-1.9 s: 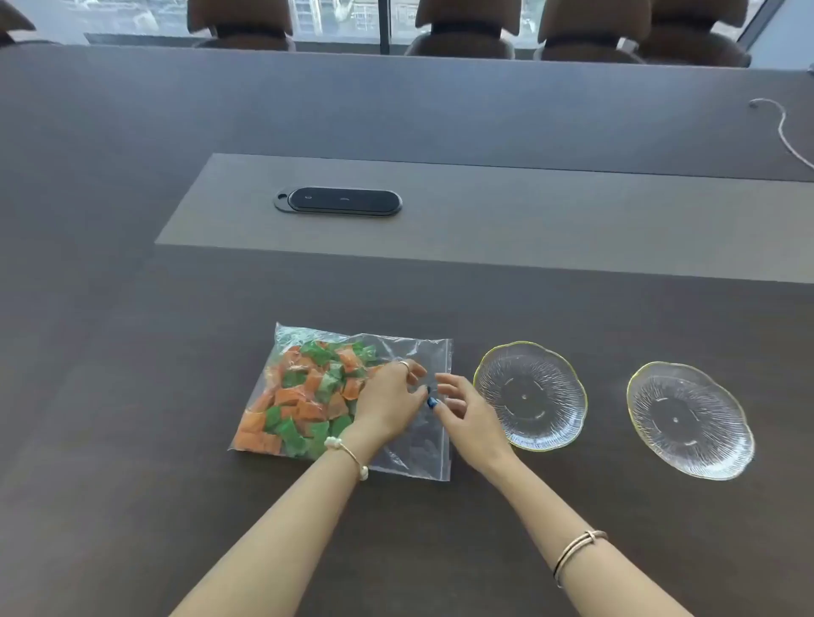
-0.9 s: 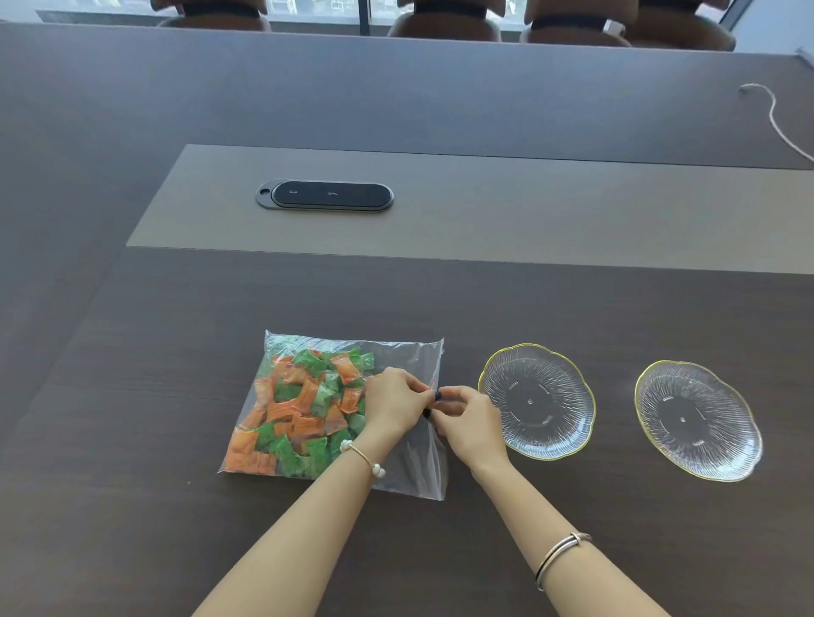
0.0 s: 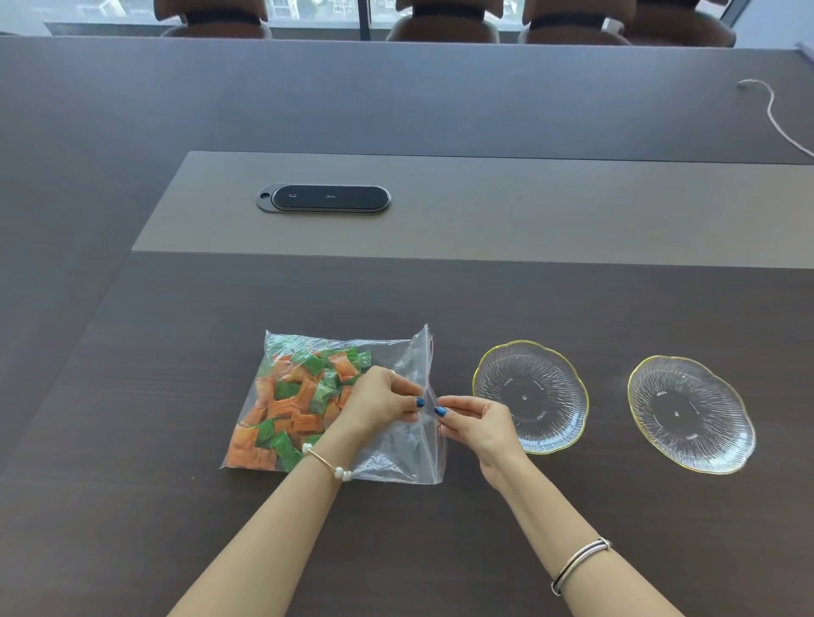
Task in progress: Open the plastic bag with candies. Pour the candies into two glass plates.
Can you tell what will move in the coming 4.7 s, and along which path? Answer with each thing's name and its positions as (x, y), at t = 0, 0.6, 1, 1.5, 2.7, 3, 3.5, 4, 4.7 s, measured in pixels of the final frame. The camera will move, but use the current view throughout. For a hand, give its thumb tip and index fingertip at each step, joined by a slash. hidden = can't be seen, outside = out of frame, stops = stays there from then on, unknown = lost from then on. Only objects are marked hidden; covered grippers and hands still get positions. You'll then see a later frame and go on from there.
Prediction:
clear plastic zip bag: (337, 407) (351, 408) (353, 401) (351, 403) (387, 367) (459, 373) (496, 389) (489, 393) (465, 398)
orange and green wrapped candies: (299, 407) (329, 418) (333, 413) (316, 408) (347, 375) (432, 380) (530, 401) (529, 406) (537, 412)
left hand: (413, 404)/(418, 396) (356, 353)/(356, 357) (378, 340)/(366, 349) (262, 379)/(243, 381) (283, 330)/(297, 337) (352, 321)/(367, 327) (387, 323)/(405, 333) (366, 322)/(388, 332) (338, 336)/(359, 341)
right hand: (438, 414)/(438, 406) (462, 421)/(451, 412) (447, 402)/(444, 409) (458, 403)/(451, 407) (505, 332)/(504, 332) (579, 347)/(582, 350) (608, 375)/(613, 376) (601, 373)/(603, 374) (589, 367)/(588, 370)

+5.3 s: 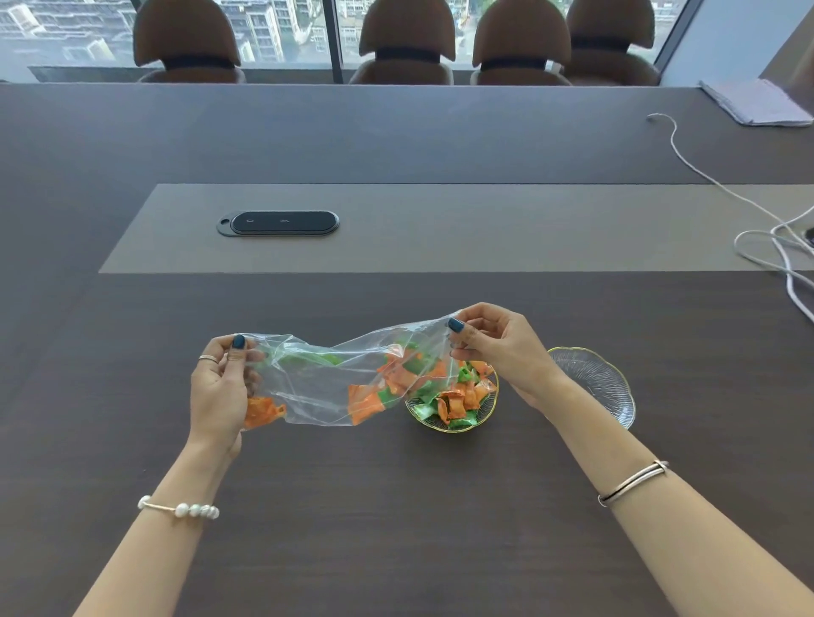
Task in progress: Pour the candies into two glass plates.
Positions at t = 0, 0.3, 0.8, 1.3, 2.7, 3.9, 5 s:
clear plastic zip bag: (350, 375) (371, 366) (477, 348) (565, 367) (586, 362) (590, 329) (610, 330)
orange and green wrapped candies: (430, 387) (434, 383) (469, 375) (551, 382) (573, 390) (585, 396) (580, 396)
left hand: (239, 336)/(253, 342) (261, 321)/(275, 328) (378, 295)/(392, 301) (495, 301)/(514, 304) (613, 278)/(620, 281) (640, 220)/(634, 224) (700, 232)/(685, 233)
right hand: (452, 329)/(449, 326) (485, 315)/(481, 313) (613, 311)/(602, 312) (675, 361)/(671, 362) (646, 394)/(647, 391) (643, 368)/(643, 366) (643, 391)/(640, 391)

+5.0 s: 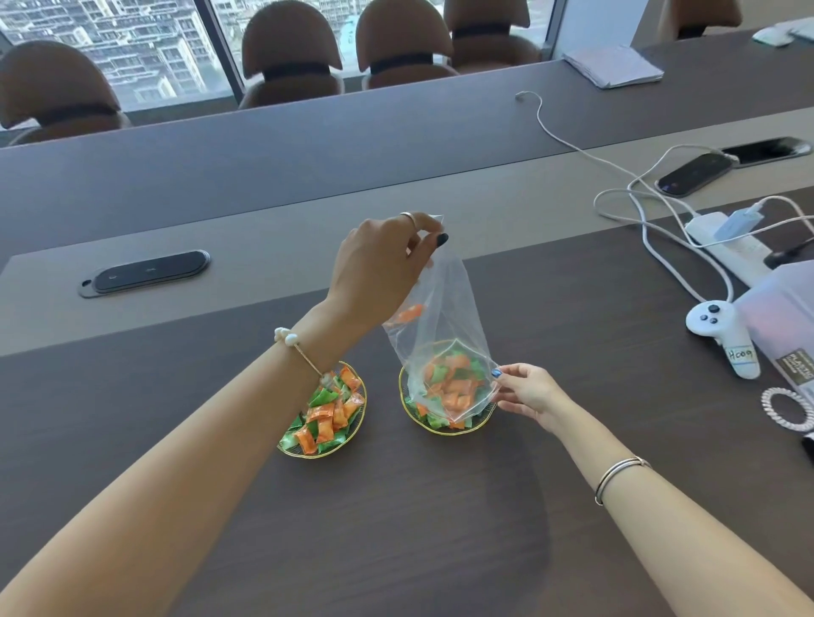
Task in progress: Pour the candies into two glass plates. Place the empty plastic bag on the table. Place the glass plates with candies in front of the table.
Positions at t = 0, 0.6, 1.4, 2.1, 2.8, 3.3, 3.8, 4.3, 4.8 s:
clear plastic zip bag: (439, 324) (423, 330) (326, 328) (108, 465) (115, 448) (102, 454) stops
gold-rimmed glass plate: (320, 411) (320, 411) (320, 411) (320, 411) (320, 411) (320, 411) (322, 406) (310, 278) (292, 240)
left hand: (438, 226)/(440, 226) (400, 239)/(407, 238) (210, 277)/(222, 270) outside (8, 463)/outside (234, 395)/(245, 392) (265, 395)/(281, 384) (262, 281)/(272, 272) (257, 248)/(262, 239)
right hand: (494, 373)/(493, 374) (494, 368)/(496, 366) (445, 325)/(448, 322) (202, 411)/(194, 402) (165, 409)/(185, 389) (365, 417)/(374, 400) (367, 408)/(366, 395) (351, 275)/(351, 274) (322, 237)/(323, 234)

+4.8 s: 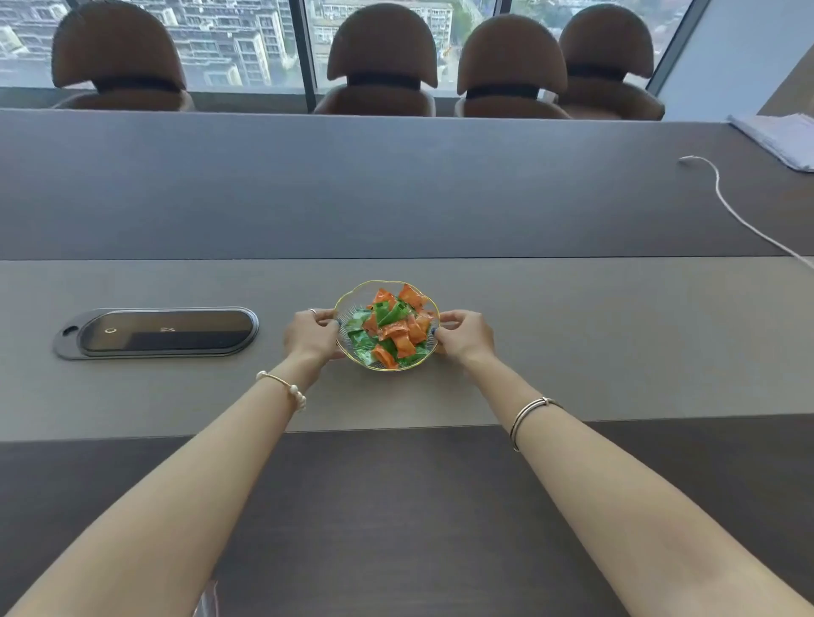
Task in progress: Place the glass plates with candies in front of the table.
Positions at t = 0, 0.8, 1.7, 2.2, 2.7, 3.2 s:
gold-rimmed glass plate: outside outside outside (612, 445) (526, 324) (527, 325)
orange and green wrapped candies: outside outside outside (609, 446) (524, 326) (525, 327)
left hand: (332, 328)/(341, 314) (536, 443)/(537, 434) outside (542, 430)/(548, 404) (479, 322)/(489, 315) (484, 321)/(490, 315)
right hand: (432, 330)/(432, 322) (658, 452)/(648, 433) outside (684, 449)/(674, 427) (571, 317)/(572, 310) (573, 319)/(569, 311)

